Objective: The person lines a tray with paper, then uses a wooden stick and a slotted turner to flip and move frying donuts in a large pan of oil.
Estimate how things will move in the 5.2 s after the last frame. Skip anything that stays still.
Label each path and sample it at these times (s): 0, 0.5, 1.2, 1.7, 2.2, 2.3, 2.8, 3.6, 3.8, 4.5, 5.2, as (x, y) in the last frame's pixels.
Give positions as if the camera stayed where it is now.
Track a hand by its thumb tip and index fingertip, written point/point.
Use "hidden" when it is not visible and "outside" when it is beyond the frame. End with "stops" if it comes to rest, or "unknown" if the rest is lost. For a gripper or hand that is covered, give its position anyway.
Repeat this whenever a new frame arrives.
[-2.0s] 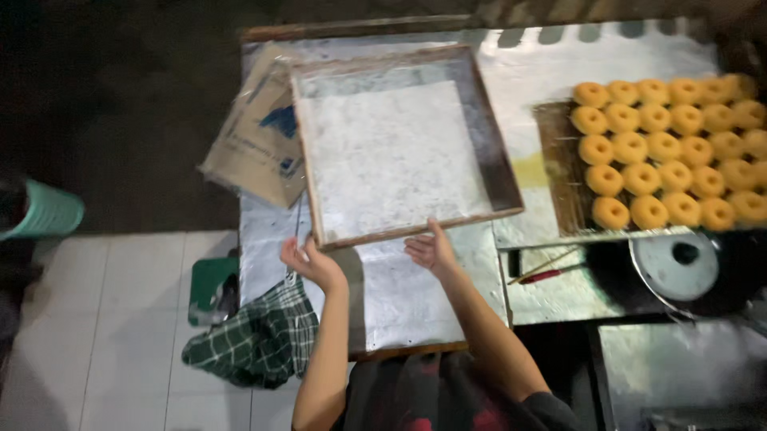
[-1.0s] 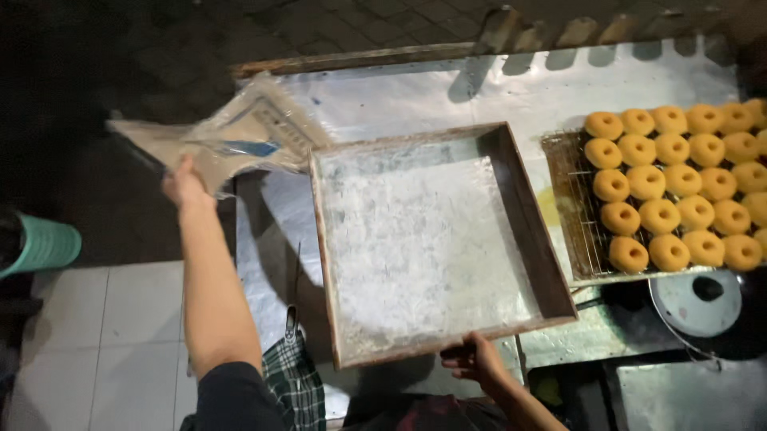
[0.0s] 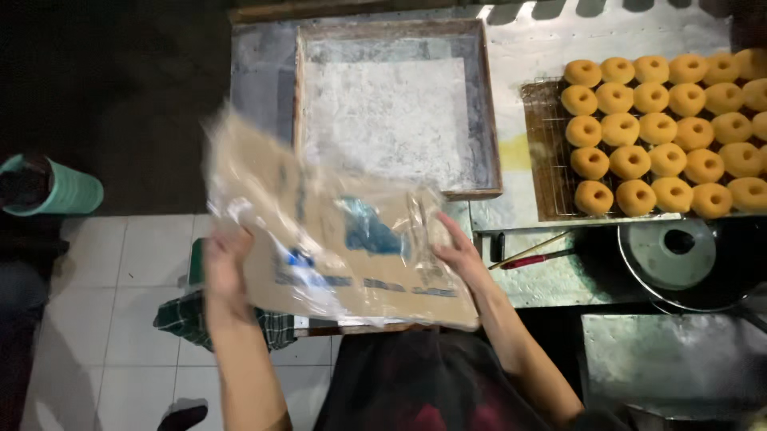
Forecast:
plastic pack of brown paper with blue print: (348, 233) (409, 285) (387, 284) (394, 273) (401, 273) (401, 275) (404, 274) (404, 276) (401, 281) (444, 273) (444, 273)
thin stack of brown paper sheets: hidden hidden hidden hidden hidden hidden hidden (495, 280) (524, 281) (374, 249) (338, 257)
left hand: (247, 243)/(229, 230) (333, 309)/(318, 294) (470, 270)/(450, 260) (462, 280)/(472, 279) (457, 281)/(473, 279) (457, 282)/(473, 279) (456, 281)/(467, 279) (424, 299)/(426, 266) (402, 286)/(398, 259) (356, 251)/(355, 241) (305, 233)/(319, 234)
right hand: (435, 247)/(442, 217) (475, 274)/(478, 263) (466, 295)/(475, 279) (458, 298)/(468, 292) (473, 318)/(490, 316) (476, 321)/(491, 320) (490, 325)/(497, 322) (504, 288)/(507, 286) (581, 279)/(583, 271) (386, 341)/(381, 324) (518, 269)/(519, 271)

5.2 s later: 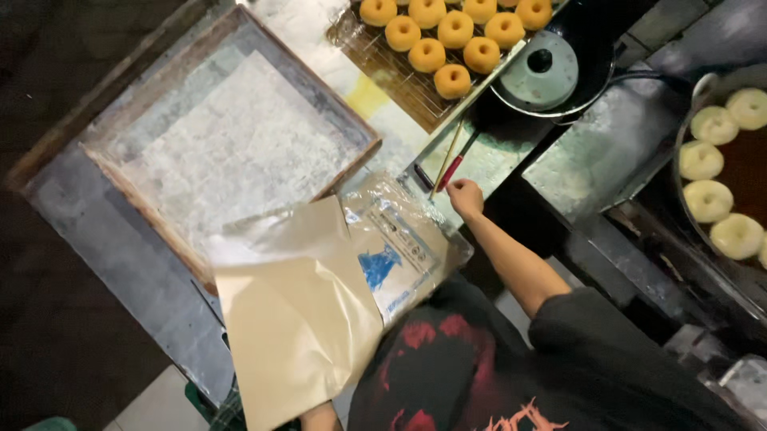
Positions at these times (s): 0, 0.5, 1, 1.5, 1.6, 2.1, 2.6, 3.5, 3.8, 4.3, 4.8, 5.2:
thin stack of brown paper sheets: (294, 311) (300, 303) (325, 220) stops
long wooden stick: (447, 159) (451, 154) (506, 170) (713, 266) outside outside outside outside outside outside outside outside
black slotted turner with red handle: (464, 150) (464, 150) (464, 150) (467, 151) (468, 147) (453, 155) (460, 157) (476, 159) (473, 144) (471, 145) (498, 172) (507, 163)
left hand: (243, 323)/(261, 308) (240, 359)/(215, 365) (253, 267)/(226, 275) (465, 190)/(454, 173) (466, 178)/(452, 169) (455, 188)/(444, 170) (520, 229)/(532, 220) (498, 212)/(497, 200) (464, 182)/(454, 166) (465, 179)/(459, 174) (486, 204)/(475, 214) (498, 200)/(487, 210)
right hand: (443, 190)/(447, 190) (436, 203)/(443, 202) (547, 198)/(542, 210) outside outside outside outside outside outside outside outside outside

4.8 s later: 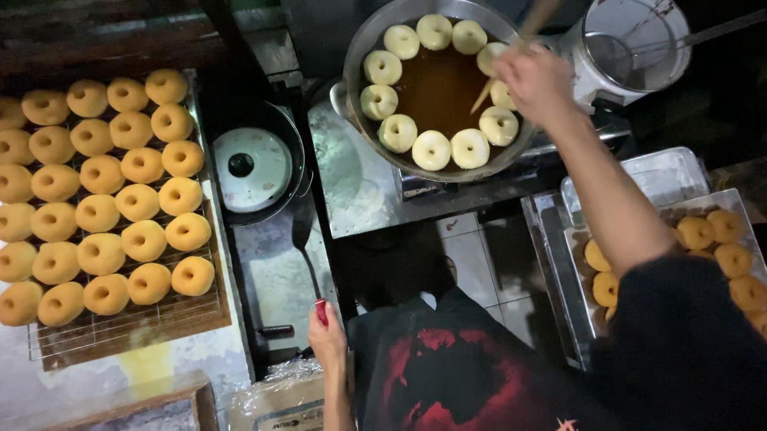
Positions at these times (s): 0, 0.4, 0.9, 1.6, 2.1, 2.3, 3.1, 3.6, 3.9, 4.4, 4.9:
long wooden stick: (515, 50) (434, 63) (456, 57) (461, 61) (509, 116) (519, 127) (571, 172) (387, 283) (310, 307) (298, 329) (288, 348)
black slotted turner with red handle: (310, 266) (303, 266) (303, 267) (309, 261) (336, 222) (372, 192) (406, 157) (304, 307) (287, 303) (269, 346) (269, 346)
left hand: (327, 313)/(331, 323) (326, 315)/(330, 326) (324, 315)/(329, 325) (327, 312)/(330, 322) (353, 279)/(352, 290) (382, 255)/(378, 262) (410, 208)/(401, 210) (359, 332)/(349, 332) (323, 308)/(315, 309) (316, 405)/(297, 408) outside
right hand: (502, 70)/(500, 77) (431, 82)/(453, 83) (445, 60)/(465, 65) (459, 78)/(484, 74) (498, 126)/(495, 114) (503, 131)/(507, 128) (529, 172)/(521, 162) (396, 272)/(383, 276) (334, 285)/(307, 283) (310, 281)/(279, 271) (295, 292)/(272, 275)

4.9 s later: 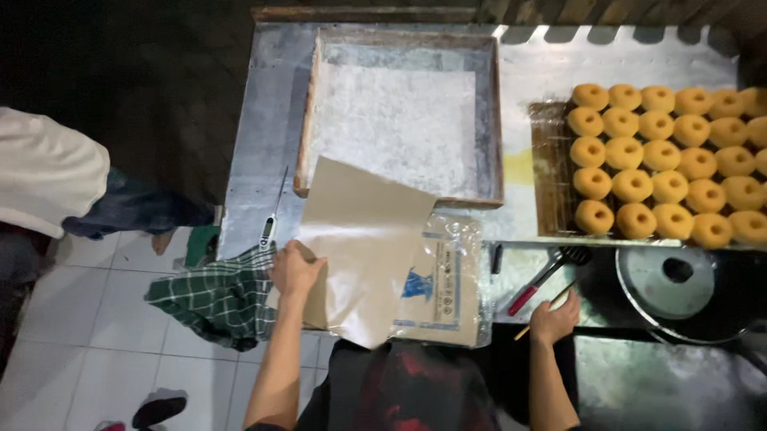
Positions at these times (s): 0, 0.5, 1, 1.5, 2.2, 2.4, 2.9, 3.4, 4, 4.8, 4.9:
thin stack of brown paper sheets: (360, 249) (368, 245) (390, 249) (389, 253) (348, 251) (309, 250) (304, 266) (308, 262) (307, 262) (331, 234) (335, 219)
brown paper sheet: hidden hidden hidden hidden (396, 239) (420, 203) (439, 93) (416, 129) (431, 114) (430, 106) (430, 106)
left hand: (326, 267)/(294, 250) (338, 266)/(337, 261) (404, 275)/(387, 271) (399, 275)/(390, 270) (341, 262)/(346, 262) (273, 280)/(265, 288) (274, 304)/(268, 315) (271, 301)/(275, 304) (277, 305)/(280, 307) (331, 256)/(322, 262) (351, 245)/(342, 251)
right hand: (547, 306)/(574, 292) (394, 271)/(391, 262) (405, 259)/(403, 262) (406, 263)/(405, 262) (389, 257)/(393, 266) (461, 175)/(463, 179) (473, 123)/(476, 133) (417, 147)/(432, 124) (428, 132)/(447, 114) (379, 209)/(371, 209) (359, 245)/(358, 245)

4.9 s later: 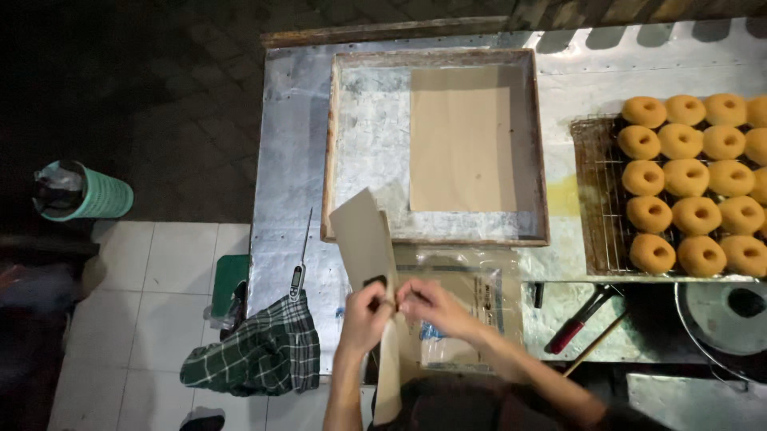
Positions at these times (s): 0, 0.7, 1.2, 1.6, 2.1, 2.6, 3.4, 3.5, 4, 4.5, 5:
thin stack of brown paper sheets: (374, 281) (399, 305) (385, 320) (312, 325) (423, 241) (403, 286) (388, 289) (390, 291) (396, 305) stops
brown paper sheet: hidden hidden (439, 308) (431, 287) (433, 299) (409, 157) (388, 137) (387, 135) (388, 138) (387, 136) (383, 141)
left hand: (392, 309)/(384, 317) (433, 327)/(418, 333) (389, 319)/(390, 324) (337, 347)/(337, 358) (408, 293)/(382, 272) (372, 312)/(338, 307) (347, 338)/(345, 334) (346, 346)/(340, 338) (363, 380)/(363, 367) (369, 382)/(364, 363) unknown
right hand: (401, 308)/(400, 307) (426, 341)/(429, 331) (471, 318)/(471, 306) (494, 275)/(500, 263) (501, 241)/(500, 242) (454, 141)/(457, 141) (369, 173)/(372, 143) (369, 173)/(370, 141) (371, 176)/(370, 144) (368, 174)/(369, 143) (374, 164)/(379, 136)

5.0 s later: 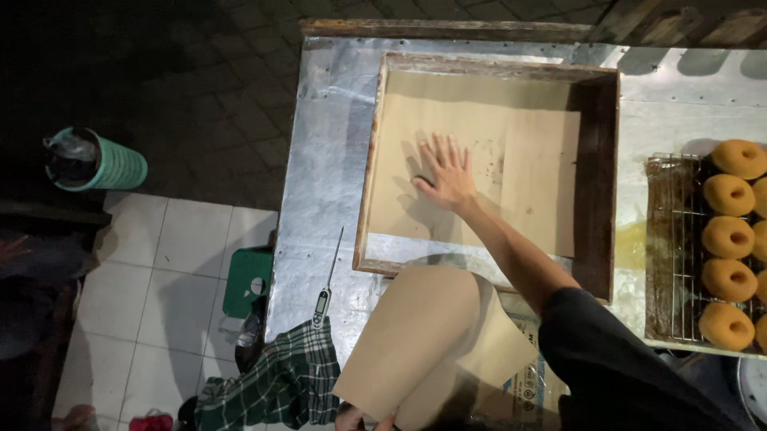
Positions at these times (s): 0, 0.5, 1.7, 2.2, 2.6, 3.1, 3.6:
thin stack of brown paper sheets: (433, 347) (437, 348) outside outside (450, 345) (302, 405) outside
brown paper sheet: hidden hidden hidden (546, 366) (560, 333) (509, 302) (550, 190)
right hand: (419, 183)/(427, 151) (515, 166)/(545, 152) outside outside (639, 336)/(631, 343) (462, 242)/(463, 244) (487, 136)/(466, 142)

